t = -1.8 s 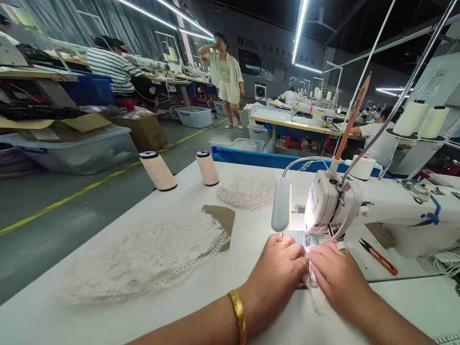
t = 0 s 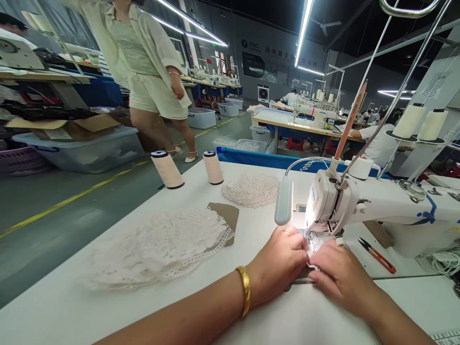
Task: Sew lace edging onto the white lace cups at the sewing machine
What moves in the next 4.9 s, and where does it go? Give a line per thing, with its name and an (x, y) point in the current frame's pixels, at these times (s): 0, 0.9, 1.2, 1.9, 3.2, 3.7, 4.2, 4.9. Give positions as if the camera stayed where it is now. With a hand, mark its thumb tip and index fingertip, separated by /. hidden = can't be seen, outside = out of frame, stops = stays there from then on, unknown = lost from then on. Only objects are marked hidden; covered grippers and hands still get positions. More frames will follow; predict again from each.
white lace cup: (314, 252) (312, 249) (311, 247) (312, 246) (303, 246) (302, 243) stops
left hand: (307, 256)/(305, 268) (304, 261)/(307, 269) (304, 261)/(302, 272) (303, 246)/(303, 255) (293, 252)/(298, 261) (304, 255)/(302, 265) (302, 259)/(304, 267) (303, 259)/(305, 266)
right hand: (312, 270)/(312, 277) (316, 266)/(313, 272) (316, 265)/(314, 271) (316, 257)/(308, 255) (319, 257)/(306, 251) (321, 259)/(311, 264) (321, 258)/(307, 259) (321, 258)/(307, 257)

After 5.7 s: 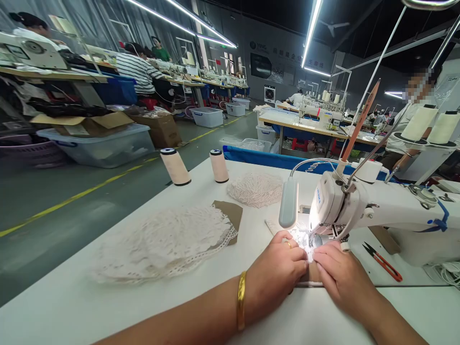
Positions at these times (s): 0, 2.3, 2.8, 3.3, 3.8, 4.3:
white lace cup: (299, 238) (258, 190) (262, 191) (255, 190) stops
white lace cup: (172, 241) (172, 241) (172, 241) (172, 241) (72, 277) outside
left hand: (301, 264)/(305, 276) (247, 167)/(242, 162) (259, 170)/(255, 164) (247, 205)/(244, 201) (209, 261)/(201, 268) (279, 271)/(289, 269)
right hand: (324, 263)/(309, 263) (321, 257)/(312, 249) (320, 259)/(311, 249) (322, 264)/(314, 253) (322, 263)/(314, 253) (312, 298)/(296, 264)

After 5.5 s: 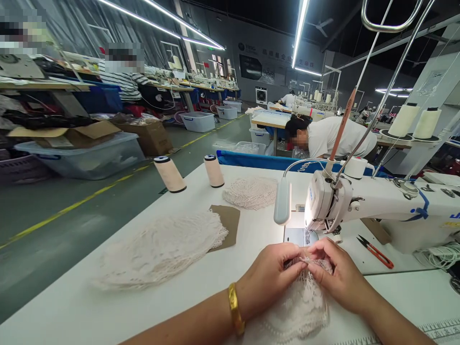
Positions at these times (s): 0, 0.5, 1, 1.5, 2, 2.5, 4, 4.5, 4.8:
white lace cup: (302, 299) (304, 297) (306, 297) (308, 294) (307, 283) (308, 276) (306, 243) (306, 245) (307, 252)
left hand: (305, 263)/(304, 276) (310, 260)/(306, 268) (302, 258)/(306, 267) (302, 263)/(306, 271) (301, 263)/(306, 262) (302, 258)/(304, 257) (304, 252)/(299, 254) (310, 261)/(300, 259) (312, 265)/(301, 272)
right hand: (309, 265)/(308, 259) (313, 258)/(312, 266) (313, 252)/(315, 260) (316, 255)/(308, 262) (320, 251)/(308, 253) (323, 249)/(309, 247) (320, 239)/(317, 249) (321, 239)/(319, 250) (319, 249)/(318, 262)

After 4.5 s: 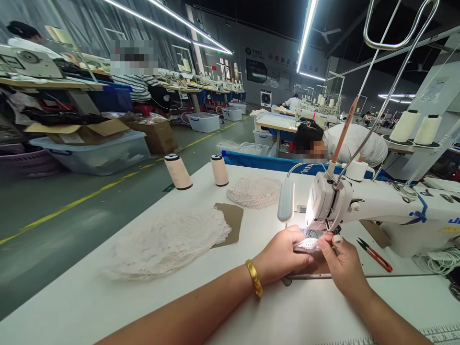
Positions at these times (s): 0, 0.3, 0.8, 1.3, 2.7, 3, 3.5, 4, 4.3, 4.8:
white lace cup: (307, 244) (308, 252) (308, 258) (308, 244) (305, 239) (303, 237) (303, 231) (301, 228) (298, 273) (310, 272)
left hand: (310, 260)/(300, 258) (311, 264)/(301, 271) (309, 273)/(298, 291) (310, 263)/(303, 275) (302, 259)/(303, 266) (301, 260)/(305, 268) (304, 251)/(303, 255) (302, 251)/(295, 240) (296, 245)/(293, 252) (302, 267)/(300, 273)
right hand: (321, 239)/(319, 251) (319, 249)/(317, 262) (309, 285)/(322, 290) (310, 270)/(322, 276) (321, 262)/(309, 267) (322, 262)/(309, 262) (324, 256)/(307, 252) (323, 252)/(310, 246) (318, 265)/(302, 263) (324, 266)/(310, 270)

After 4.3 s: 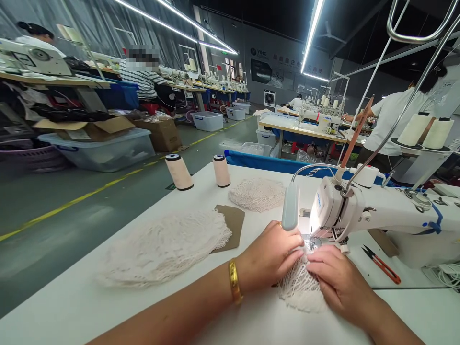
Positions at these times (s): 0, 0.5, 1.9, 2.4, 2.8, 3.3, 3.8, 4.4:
white lace cup: (302, 283) (314, 281) (313, 250) (308, 236) (306, 232) (291, 263) (287, 291) (294, 290)
left hand: (300, 252)/(296, 260) (306, 277)/(304, 283) (299, 273)/(304, 283) (306, 253)/(304, 262) (306, 254)/(306, 244) (288, 251)/(289, 252) (289, 267)/(289, 262) (309, 264)/(310, 273)
right hand: (322, 275)/(306, 272) (328, 276)/(314, 279) (329, 276)/(314, 279) (332, 265)/(312, 258) (330, 262)/(313, 255) (302, 282)/(289, 269) (315, 281)/(307, 288) (313, 265)/(311, 264)

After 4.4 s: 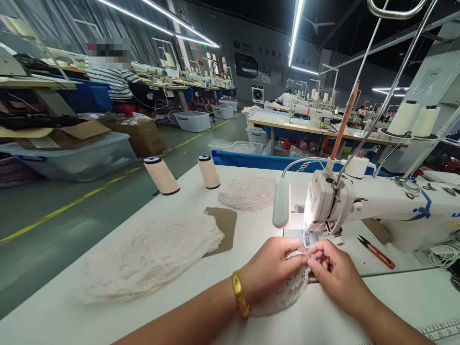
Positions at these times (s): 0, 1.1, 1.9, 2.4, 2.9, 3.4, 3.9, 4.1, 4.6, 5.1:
white lace cup: (291, 286) (296, 286) (304, 278) (303, 271) (302, 267) (302, 258) (305, 243) (304, 243) (300, 245) (299, 237)
left hand: (305, 259)/(307, 268) (310, 263)/(318, 261) (302, 255)/(302, 269) (303, 254)/(305, 262) (301, 251)/(303, 260) (295, 273)/(296, 275) unknown
right hand: (309, 259)/(308, 258) (313, 258)/(314, 266) (315, 251)/(314, 257) (318, 253)/(310, 258) (320, 250)/(311, 254) (319, 258)/(308, 253) (314, 244)/(311, 253) (314, 244)/(312, 254) (318, 264)/(308, 268) (319, 260)/(309, 264)

